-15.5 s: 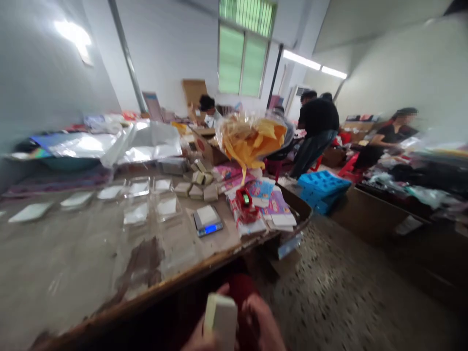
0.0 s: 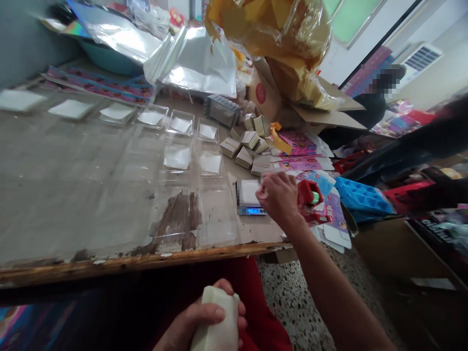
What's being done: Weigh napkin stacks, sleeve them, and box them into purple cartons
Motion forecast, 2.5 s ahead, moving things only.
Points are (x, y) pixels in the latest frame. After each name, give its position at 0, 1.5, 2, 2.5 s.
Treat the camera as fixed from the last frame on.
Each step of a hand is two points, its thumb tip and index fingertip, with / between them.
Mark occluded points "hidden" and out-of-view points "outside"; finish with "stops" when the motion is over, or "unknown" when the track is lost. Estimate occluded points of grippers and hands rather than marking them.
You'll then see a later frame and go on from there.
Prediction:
thick white napkin stack: hidden (235, 328) (242, 339) (245, 331)
right hand: (266, 188)/(264, 189) outside/(246, 328) outside/(256, 349) (264, 333)/(259, 331)

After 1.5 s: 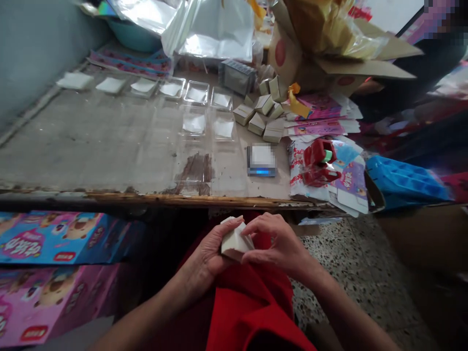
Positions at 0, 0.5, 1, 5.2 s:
thick white napkin stack: (235, 241) (241, 249) (245, 248) (223, 243)
left hand: (242, 220)/(243, 220) (246, 225)/(245, 228) (246, 224)/(247, 229) (231, 217)/(233, 222)
right hand: (240, 261)/(244, 241) (255, 263)/(251, 252) (259, 248)/(256, 248) (230, 256)/(229, 242)

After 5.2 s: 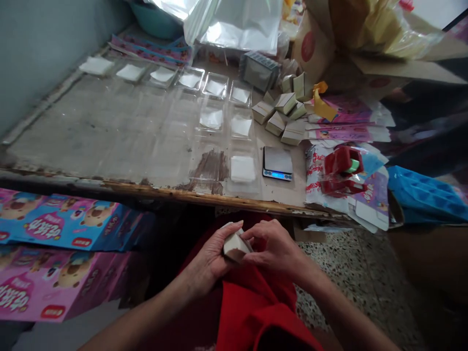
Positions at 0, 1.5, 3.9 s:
thick white napkin stack: (235, 247) (236, 222) (230, 235)
left hand: (245, 221)/(247, 226) (237, 204)/(244, 209) (236, 218)/(233, 221)
right hand: (242, 261)/(241, 246) (278, 164)/(276, 161) (278, 166)/(276, 167)

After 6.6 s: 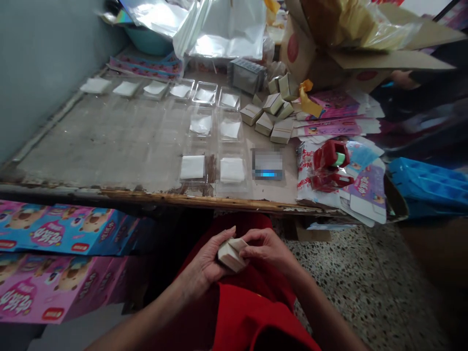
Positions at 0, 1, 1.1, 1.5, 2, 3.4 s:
thick white napkin stack: (232, 255) (226, 239) (225, 236) (223, 235) (223, 234) (227, 237)
thin white napkin stack: hidden (283, 140) (267, 151) stops
left hand: (237, 229)/(238, 237) (234, 220)/(233, 224) (231, 218)/(232, 221) (228, 218)/(230, 221) (228, 215)/(233, 221) (233, 220)/(236, 225)
right hand: (241, 254)/(238, 248) (279, 153)/(278, 153) (270, 158)/(269, 156) (266, 162)/(266, 160) stops

